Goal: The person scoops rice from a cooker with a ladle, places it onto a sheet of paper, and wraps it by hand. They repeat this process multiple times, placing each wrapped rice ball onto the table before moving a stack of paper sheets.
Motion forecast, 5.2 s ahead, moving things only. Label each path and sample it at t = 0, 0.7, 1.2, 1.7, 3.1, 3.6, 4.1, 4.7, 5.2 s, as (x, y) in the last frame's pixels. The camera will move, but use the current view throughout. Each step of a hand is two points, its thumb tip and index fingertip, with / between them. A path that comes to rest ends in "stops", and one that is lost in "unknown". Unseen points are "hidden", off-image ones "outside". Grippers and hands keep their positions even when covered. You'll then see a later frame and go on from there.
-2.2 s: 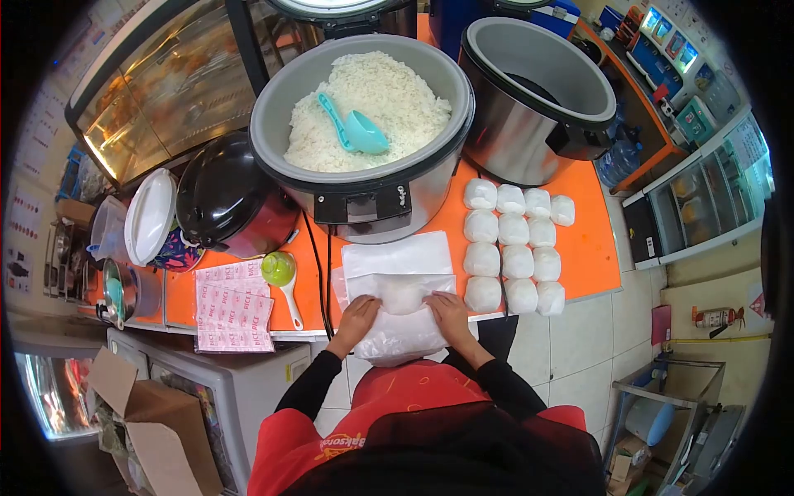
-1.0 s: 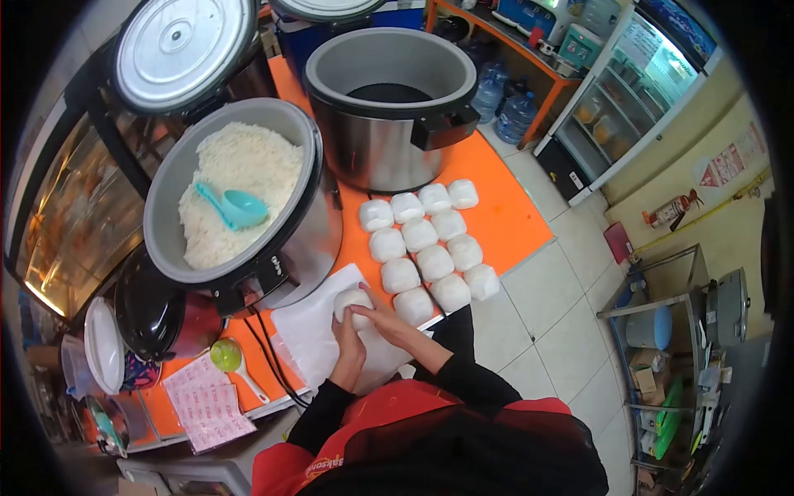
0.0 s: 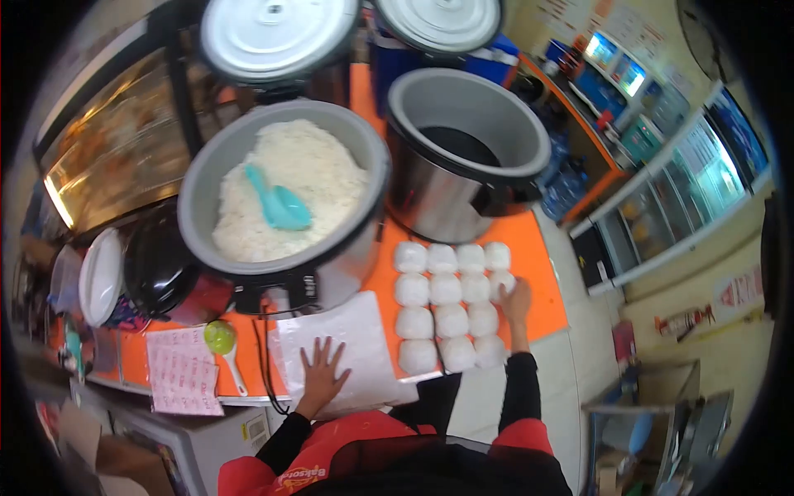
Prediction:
turquoise plastic ladle: (280, 205) (284, 206) (288, 128) (350, 196) (305, 249) (311, 190) (349, 344) (353, 217) (274, 212)
left hand: (350, 372)/(343, 346) (265, 303)/(269, 288) (268, 306)/(275, 291) (268, 300)/(275, 288) (280, 303)/(282, 300) (274, 299)/(279, 293) (321, 391)/(294, 364) (316, 404)/(315, 385) (309, 389)/(307, 385)
right hand: (503, 286)/(520, 275) (261, 187)/(256, 191) (271, 126)/(281, 113) (320, 186)/(348, 179) (269, 216)/(317, 224) (290, 196)/(300, 199) (348, 346)/(350, 341) (342, 270)/(359, 221) (358, 398)/(355, 384)

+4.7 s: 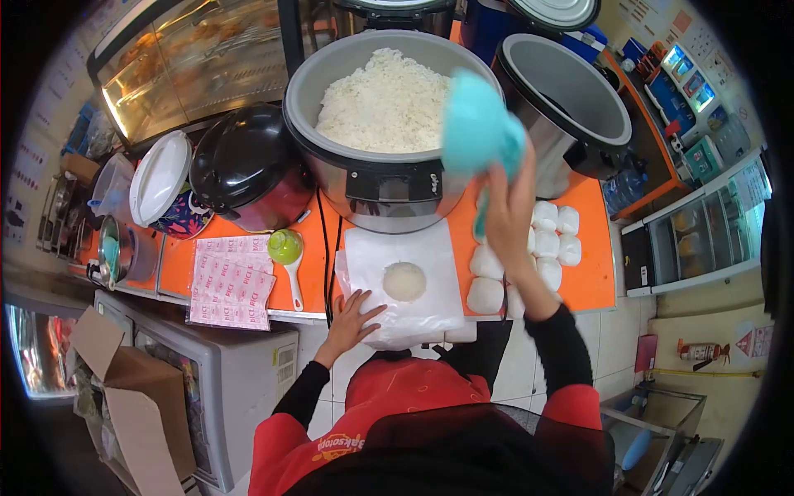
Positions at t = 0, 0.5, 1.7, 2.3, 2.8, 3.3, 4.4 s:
turquoise plastic ladle: (479, 134) (396, 117) stops
left hand: (378, 327)/(383, 306) (374, 310)/(373, 306) (373, 277)/(366, 281) (361, 280)/(355, 278) (365, 296)/(352, 292) (360, 264)/(360, 258) (381, 298)/(378, 279)
right hand: (497, 160)/(519, 122) (426, 325)/(427, 310) (441, 277)/(443, 271) (438, 275)/(442, 268) (419, 279)/(423, 257) (410, 244)/(394, 233) (432, 296)/(432, 283)

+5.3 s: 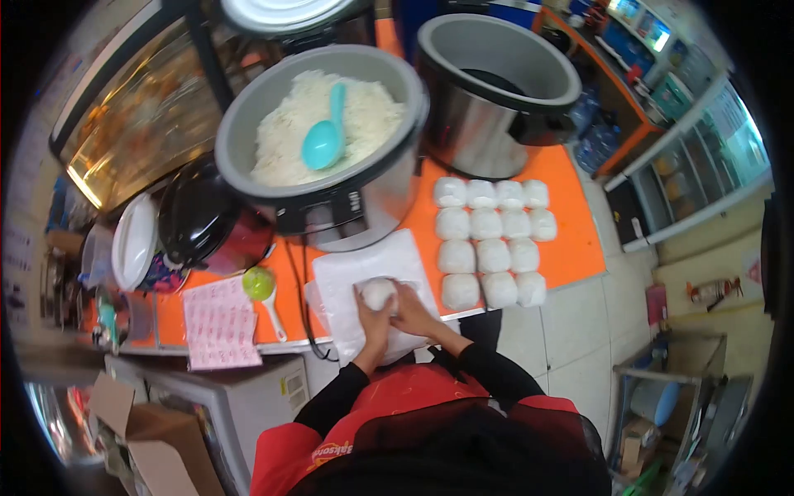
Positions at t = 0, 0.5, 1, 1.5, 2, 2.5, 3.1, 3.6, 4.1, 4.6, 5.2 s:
turquoise plastic ladle: (325, 139) (325, 139) (325, 139) (325, 139) (288, 149) (319, 85) (357, 150) (326, 117) (332, 161) (338, 149) (391, 285)
white paper wrapper with rice: (378, 295) (499, 267) (549, 254) stops
left hand: (388, 298)/(356, 287) (463, 304)/(455, 261) unknown
right hand: (387, 317)/(389, 280) (497, 269)/(505, 251) (546, 250)/(559, 247) (510, 121)/(506, 107) (323, 130)/(301, 139) (312, 74)/(328, 70) (341, 134)/(375, 119) (318, 98)/(343, 99) (312, 132)/(363, 137) (333, 137)/(353, 141) (398, 274)/(399, 302)

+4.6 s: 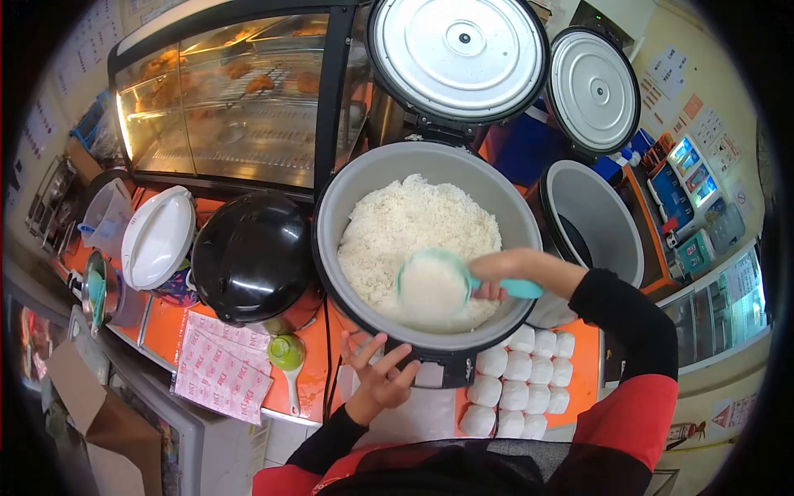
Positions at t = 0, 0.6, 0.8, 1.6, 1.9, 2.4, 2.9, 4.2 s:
turquoise plastic ladle: (449, 286) (449, 423) (407, 405) (460, 317) stops
left hand: (398, 367)/(414, 368) (373, 430)/(371, 411) (384, 438)/(369, 408) (379, 430)/(377, 427) (377, 419)/(375, 416) (390, 450)/(391, 432) (370, 399)/(365, 392) (357, 380)/(357, 370)
right hand: (453, 276)/(475, 295) (463, 421)/(457, 444) (415, 419)/(418, 400) (441, 439)/(443, 434) (419, 445)/(424, 431) (434, 437)/(432, 430) (441, 402)/(443, 400) (411, 370)/(403, 362)

